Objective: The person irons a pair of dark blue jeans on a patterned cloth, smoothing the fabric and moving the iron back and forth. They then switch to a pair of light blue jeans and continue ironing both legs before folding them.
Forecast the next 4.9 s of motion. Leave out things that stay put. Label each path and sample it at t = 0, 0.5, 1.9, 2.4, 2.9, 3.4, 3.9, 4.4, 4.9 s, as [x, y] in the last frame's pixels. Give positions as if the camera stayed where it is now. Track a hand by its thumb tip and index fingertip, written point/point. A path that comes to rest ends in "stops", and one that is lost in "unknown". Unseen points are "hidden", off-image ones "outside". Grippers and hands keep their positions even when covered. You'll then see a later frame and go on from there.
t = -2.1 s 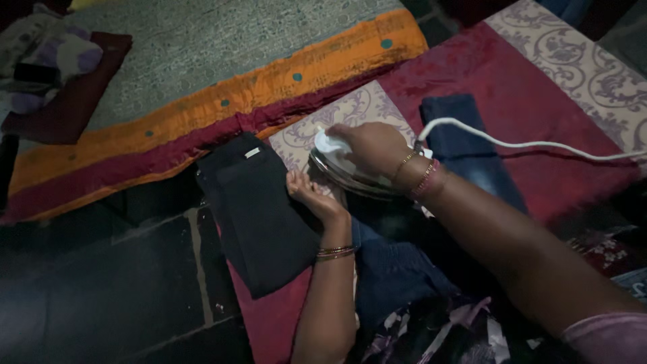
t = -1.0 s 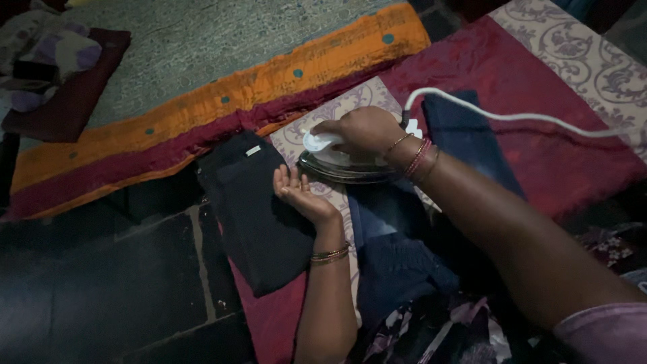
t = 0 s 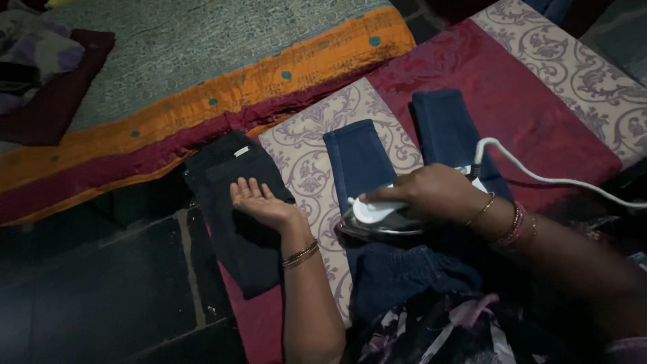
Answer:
white electric iron: [399, 214] [373, 150] [525, 114] [576, 91] [578, 84] [596, 76] stops
dark blue faded jeans: [425, 248] [425, 248] [425, 248] [425, 248] [425, 248] [425, 248] [499, 278] hidden hidden
left hand: [235, 206]/[233, 184] [238, 208]/[237, 183] [361, 171]/[343, 145] [391, 191]/[370, 159] [391, 191]/[369, 157] [372, 191]/[356, 170] [391, 279]/[373, 240] outside outside
right hand: [404, 213]/[360, 198] [372, 139]/[347, 119] [549, 128]/[589, 102] [578, 111]/[623, 100] [581, 108]/[642, 97] [602, 139]/outside [457, 247]/[451, 210] outside outside

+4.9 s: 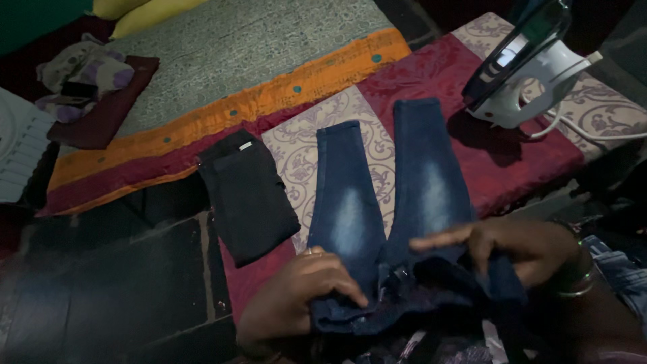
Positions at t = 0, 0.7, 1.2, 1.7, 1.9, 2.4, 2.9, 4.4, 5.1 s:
dark blue faded jeans: [396, 238] [392, 221] [406, 199] [412, 185] [403, 177] [364, 154] [298, 159] [307, 198] [370, 171]
left hand: [351, 322]/[358, 302] [355, 300]/[353, 284] [397, 273]/[412, 251] [417, 263]/[404, 203] [390, 225]/[403, 197] [307, 144]/[259, 114] [199, 125]/[150, 109] [205, 220]/[189, 195] [243, 208]/[256, 177]
right hand: [492, 291]/[482, 270] [454, 260]/[434, 215] [478, 305]/[454, 299] [423, 243]/[412, 212] [398, 246]/[400, 196] [463, 208]/[462, 153] [431, 178]/[429, 164] [401, 192]/[397, 181] [470, 186]/[463, 160]

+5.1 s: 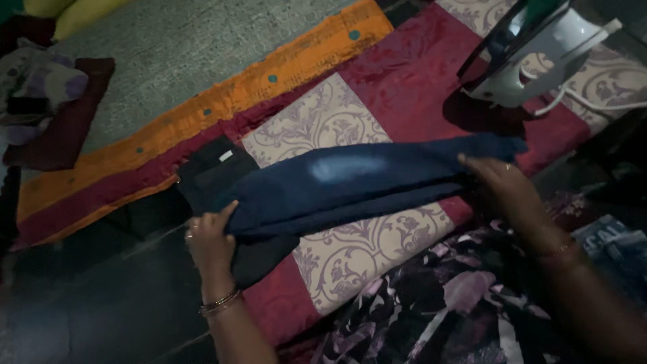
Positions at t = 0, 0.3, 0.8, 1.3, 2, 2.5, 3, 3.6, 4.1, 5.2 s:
white electric iron: [531, 56] [531, 56] [531, 56] [531, 56] [531, 56] [531, 56] [531, 56] [496, 60] [276, 216] [304, 217]
dark blue faded jeans: [359, 184] [353, 191] [370, 170] [352, 194] [354, 204] [340, 205] stops
left hand: [225, 236]/[232, 201] [218, 242]/[219, 222] [265, 241]/[271, 202] [259, 246]/[259, 230] [346, 214]/[313, 178] [345, 204]/[313, 171] [349, 209]/[311, 170] [201, 233]/[207, 197] [196, 241]/[207, 203] [263, 204]/[256, 181]
right hand: [472, 185]/[462, 157] [478, 196]/[469, 171] [491, 137]/[487, 123] [494, 193]/[501, 183] [415, 160]/[432, 153] [373, 205]/[362, 180] [429, 185]/[450, 137] [554, 37]/[535, 26] [322, 195]/[313, 168] [348, 207]/[344, 187]

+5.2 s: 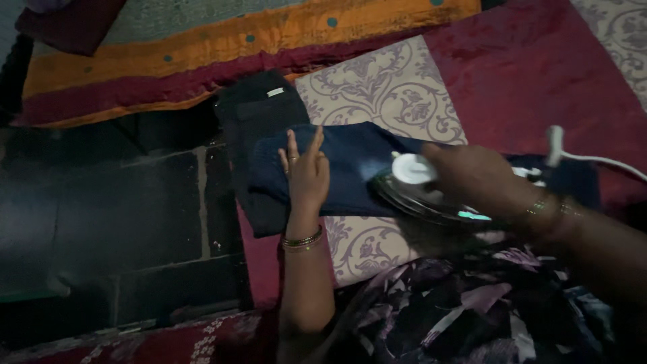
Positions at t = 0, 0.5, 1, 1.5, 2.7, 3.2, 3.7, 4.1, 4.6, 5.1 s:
white electric iron: [440, 192] [510, 198] [475, 168] [550, 183] [558, 172] [426, 159] [454, 173] [480, 177] [435, 160] [467, 187]
left hand: [323, 154]/[321, 127] [371, 160]/[359, 134] [375, 159]/[359, 130] [367, 162]/[369, 133] [381, 149]/[370, 126] [278, 141]/[313, 112] [281, 142]/[313, 115] [289, 142]/[319, 115] stops
right hand: [431, 186]/[433, 162] [487, 200]/[507, 172] [450, 164]/[456, 138] [518, 185]/[533, 148] [505, 197]/[506, 150] [372, 175]/[387, 138] [413, 182]/[416, 143] [442, 180]/[449, 140] [399, 155]/[400, 121] [427, 200]/[412, 157]

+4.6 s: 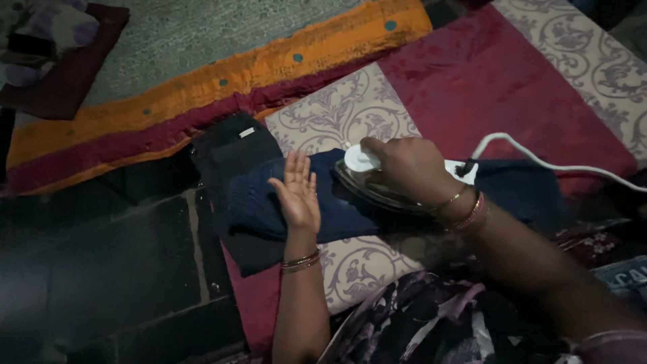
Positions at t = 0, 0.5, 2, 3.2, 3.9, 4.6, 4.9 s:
white electric iron: [392, 180] [422, 202] [423, 182] [512, 176] [518, 150] [603, 69] [627, 37]
left hand: [268, 181]/[293, 151] [266, 182]/[291, 152] [288, 171]/[310, 147] [360, 193]/[352, 164] [362, 193]/[354, 164] [360, 194]/[351, 166] [357, 198]/[350, 170]
right hand: [367, 178]/[363, 147] [398, 217]/[380, 178] [401, 179]/[391, 144] [483, 173]/[472, 128] [485, 147]/[475, 108] [582, 80]/[633, 28] [616, 56]/outside

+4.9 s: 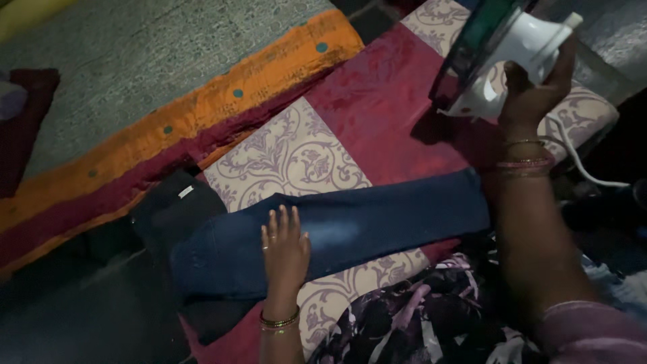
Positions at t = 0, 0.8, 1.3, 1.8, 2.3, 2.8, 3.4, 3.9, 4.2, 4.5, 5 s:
white electric iron: [495, 59] [512, 68] [512, 68] [512, 68] [512, 68] [512, 68] [512, 68] [512, 68] [491, 86] [385, 154] [289, 218]
dark blue faded jeans: [334, 233] [334, 233] [335, 227] [348, 171] [347, 170] [340, 176] [356, 190] stops
left hand: [305, 234]/[292, 208] [301, 232]/[288, 206] [260, 230]/[238, 200] [183, 190]/[186, 181] [250, 182]/[254, 177] [285, 159]/[275, 146] [312, 160]/[283, 135] [279, 165]/[263, 149] [288, 211]/[264, 195] [286, 217]/[237, 192] [242, 214]/[219, 207]
right hand: [507, 64]/[565, 28] [516, 90]/[611, 63] [447, 178]/[446, 158] [523, 150]/[524, 141] [500, 182]/[496, 182] [462, 171]/[446, 151] [424, 188]/[431, 145] [511, 134]/[558, 117] [493, 70]/[526, 34] [401, 140]/[406, 88] [285, 212]/[266, 179]

